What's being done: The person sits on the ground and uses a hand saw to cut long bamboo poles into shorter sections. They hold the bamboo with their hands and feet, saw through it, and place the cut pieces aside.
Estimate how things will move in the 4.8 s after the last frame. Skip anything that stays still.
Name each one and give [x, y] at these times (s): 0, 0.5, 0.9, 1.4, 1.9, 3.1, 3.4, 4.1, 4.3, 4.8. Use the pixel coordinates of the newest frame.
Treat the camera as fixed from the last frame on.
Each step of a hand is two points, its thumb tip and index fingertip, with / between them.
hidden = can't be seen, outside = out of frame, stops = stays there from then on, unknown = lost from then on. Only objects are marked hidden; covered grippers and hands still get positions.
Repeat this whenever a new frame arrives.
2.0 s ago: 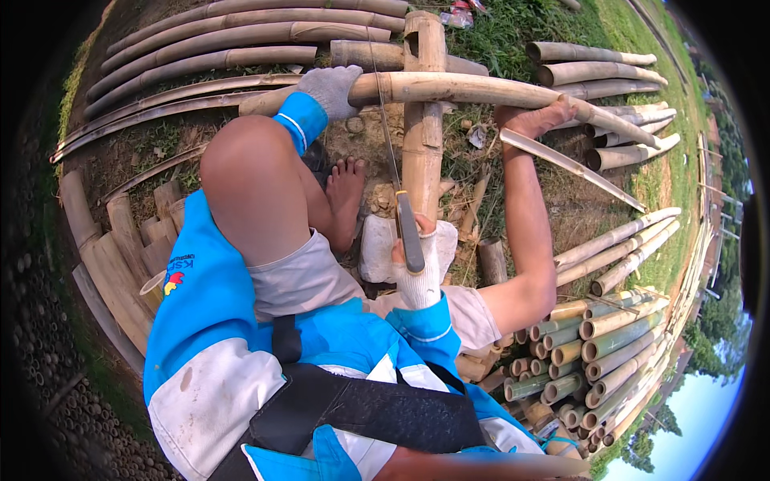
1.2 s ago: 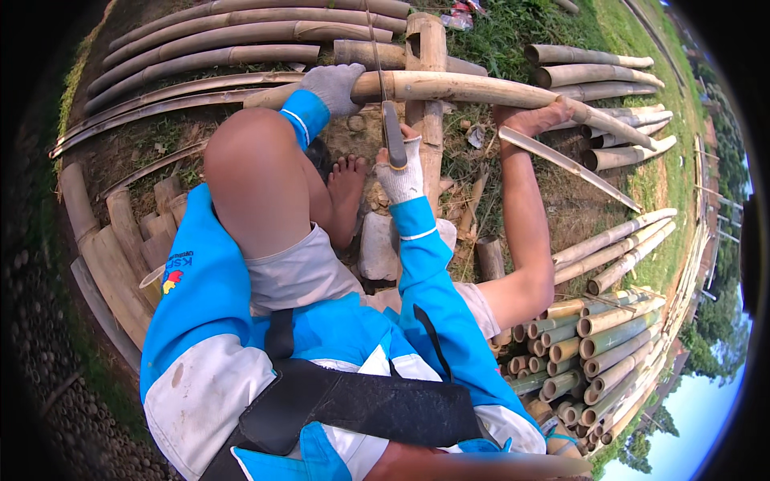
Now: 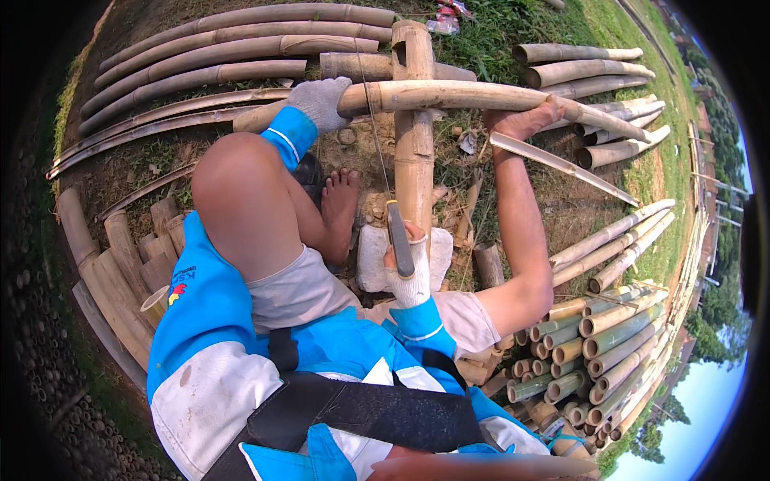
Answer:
hand saw with yellow and black handle: [385, 178] [387, 218] [370, 108] [373, 115] [380, 185] [360, 70] [361, 120] [373, 143] stops
long bamboo pole: [499, 97] [499, 96] [491, 94] [488, 93] [485, 94] [513, 99] [513, 99] [561, 113] stops
short bamboo section: [265, 117] [263, 115] [265, 114] [262, 114] [260, 117] [365, 146] [407, 195] [464, 362] [439, 349] [444, 344]
left hand: [347, 117]/[346, 90] [347, 116]/[345, 89] [349, 117]/[347, 89] [349, 118]/[347, 88] [348, 119]/[346, 88] [376, 99]/[386, 100] [367, 101]/[358, 97] [373, 96]/[367, 97] [367, 93]/[361, 95] [359, 83]/[355, 89]
right hand: [390, 249]/[403, 219] [391, 295]/[404, 269] [361, 183]/[382, 154] [364, 190]/[387, 160] [381, 261]/[399, 235] [352, 195]/[379, 168] [402, 236]/[398, 222] [452, 374]/[448, 370] [413, 360]/[428, 367] [421, 363]/[441, 371]

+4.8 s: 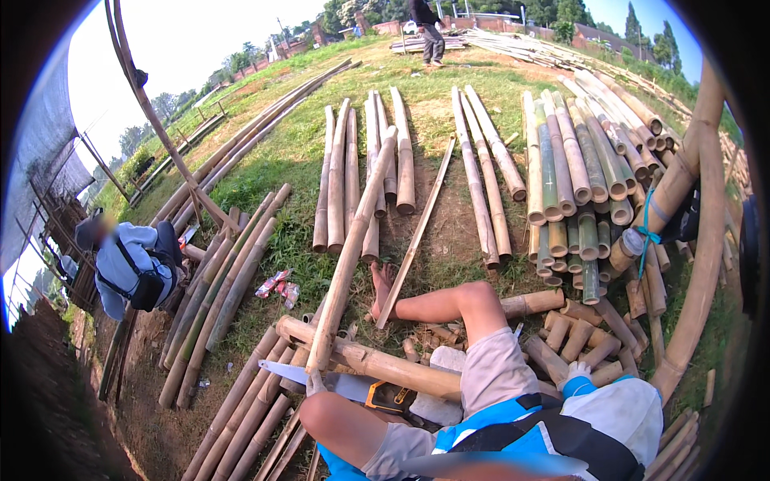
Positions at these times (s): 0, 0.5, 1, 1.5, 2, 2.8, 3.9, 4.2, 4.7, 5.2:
long bamboo pole: [355, 240] [325, 260] [320, 308] [304, 273] [255, 215] [338, 289] [360, 278] [361, 269] [353, 282] [356, 288]
thin split bamboo strip: [420, 231] [420, 231] [420, 231] [420, 231] [420, 231] [420, 231] [420, 231] [418, 232] [436, 248] [425, 257]
left hand: [308, 373]/[312, 376] [241, 402]/[242, 399] outside/[193, 476] [266, 479]/[270, 467] [249, 418]/[252, 410] [275, 423]/[277, 414] [342, 420]/[323, 422] [338, 419]/[321, 419] [338, 415]/[326, 418] [343, 389]/[324, 386]
right hand: [558, 385]/[575, 364] [496, 312]/[504, 290] [344, 275]/[332, 295] [309, 229]/[307, 225] [212, 243]/[197, 210] [361, 276]/[348, 261] [397, 276]/[403, 282] [398, 275]/[401, 282] [435, 273]/[425, 275] [405, 291]/[410, 293]

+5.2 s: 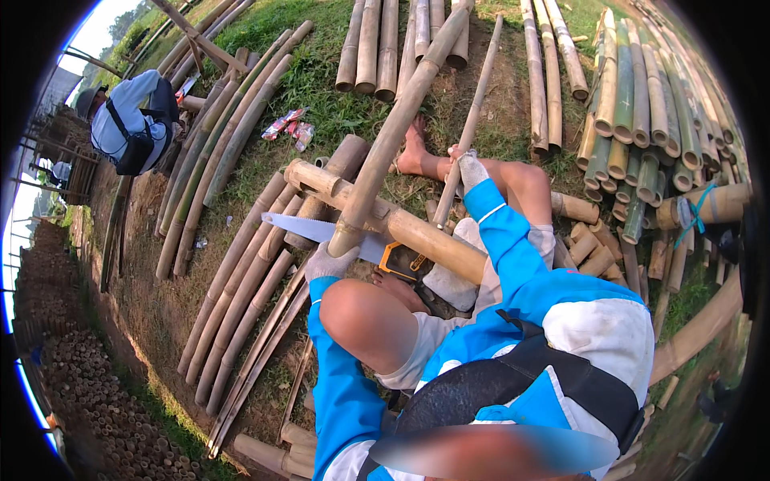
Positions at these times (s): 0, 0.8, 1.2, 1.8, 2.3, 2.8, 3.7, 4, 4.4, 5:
hand saw with yellow and black handle: [363, 245] [363, 245] [363, 245] [363, 245] [363, 245] [363, 245] [363, 245] [363, 245] [363, 245] [300, 236]
long bamboo pole: [392, 135] [386, 141] [375, 147] [383, 131] [389, 124] [390, 117] [388, 130] [383, 142] [375, 151] [375, 156]
thin split bamboo strip: [473, 117] [400, 137] [389, 143] [396, 126] [399, 121] [403, 113] [393, 135] [387, 148] [377, 159] [377, 168]
left hand: [358, 250]/[335, 244] [358, 252]/[336, 247] [353, 241]/[334, 238] [361, 223]/[331, 220] [351, 221]/[330, 219] [342, 218]/[326, 217] [353, 220]/[329, 214] [355, 222]/[330, 215] stops
right hand: [444, 149]/[448, 152] [366, 172]/[393, 162] [361, 173]/[393, 156] [357, 173]/[393, 157] [354, 181]/[382, 158] [349, 211]/[344, 191] [358, 208]/[351, 188] [370, 215]/[358, 198] [430, 289]/[420, 264] [418, 275]/[406, 259]

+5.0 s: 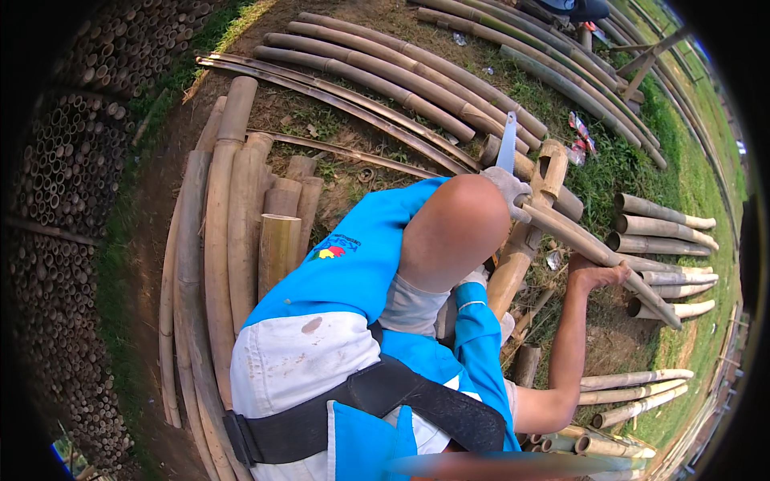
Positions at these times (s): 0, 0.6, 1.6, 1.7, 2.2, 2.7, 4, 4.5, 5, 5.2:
hand saw with yellow and black handle: [505, 156] [502, 160] [554, 249] [544, 226] [538, 227] [534, 258] [537, 220] [538, 216] [536, 256] [543, 198]
long bamboo pole: [590, 244] [594, 248] [591, 246] [591, 245] [580, 239] [578, 237] [588, 236] [579, 230] stops
thin split bamboo strip: [590, 250] [597, 259] [612, 268] [616, 266] [619, 249] [617, 242] [616, 239] [620, 236] [626, 232] [633, 242]
left hand: [526, 222]/[527, 192] [527, 213]/[528, 191] [510, 178]/[501, 177] [511, 181]/[501, 179] [509, 189]/[502, 182] [507, 189]/[498, 181] [518, 174]/[497, 169] [515, 176]/[498, 168] [512, 176]/[499, 168] [499, 188]/[505, 163]
right hand: [452, 273]/[467, 260] [456, 281]/[466, 258] [511, 330]/[517, 321] [502, 293]/[515, 286] [484, 290]/[498, 284] [477, 323]/[496, 315] [498, 274]/[516, 269] [490, 270]/[511, 261] [463, 322]/[487, 312] [499, 238]/[525, 229]

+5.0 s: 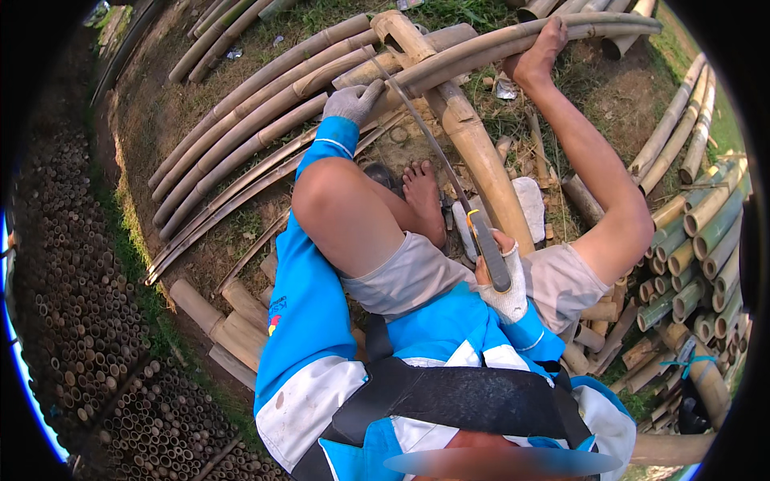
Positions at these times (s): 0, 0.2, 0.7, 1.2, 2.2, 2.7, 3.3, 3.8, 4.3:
hand saw with yellow and black handle: [448, 171] [402, 94] [438, 163] [424, 129] [431, 137] [456, 192] [445, 166] [380, 70] [416, 116]
thin split bamboo strip: [493, 37] [494, 32] [489, 7] stops
left hand: [383, 89]/[371, 93] [388, 109]/[368, 85] [380, 114]/[361, 94] stops
right hand: [477, 253]/[486, 225] [427, 156]/[437, 123] [470, 238]/[477, 206] [453, 211]/[461, 177] [463, 207]/[469, 168] [487, 274]/[495, 238] [474, 240]/[482, 208] [410, 120]/[411, 94] [456, 186]/[459, 153]

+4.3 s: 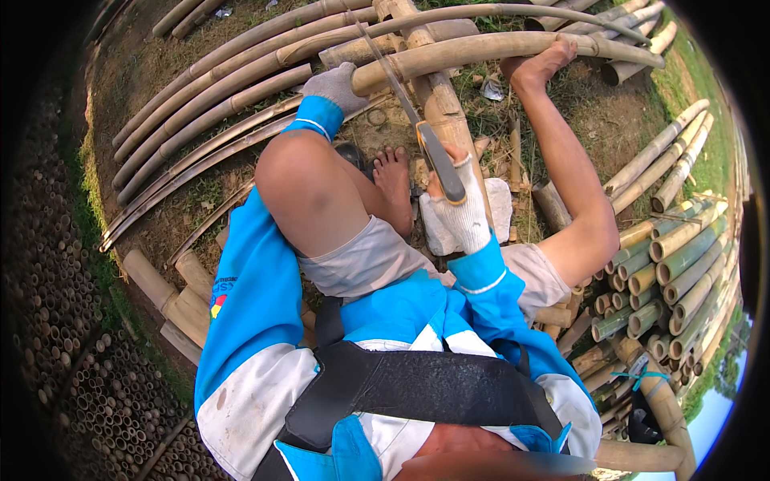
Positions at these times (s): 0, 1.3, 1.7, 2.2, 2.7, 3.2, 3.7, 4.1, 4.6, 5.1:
hand saw with yellow and black handle: [404, 102] [431, 171] [398, 95] [380, 60] [428, 166] [422, 144] [377, 55] [434, 167] [444, 191] [382, 64]
long bamboo pole: [481, 47] [483, 46] [490, 45] [505, 43] [494, 45] [490, 47] [498, 49] [489, 50] [488, 50] [495, 49]
right hand: [433, 179]/[442, 147] [449, 244]/[464, 215] [420, 175]/[433, 143] [393, 132]/[409, 98] [440, 240]/[460, 204] [442, 219]/[453, 191] [403, 118]/[408, 89] [454, 236]/[461, 212] [459, 264]/[469, 234] [409, 137]/[417, 111]

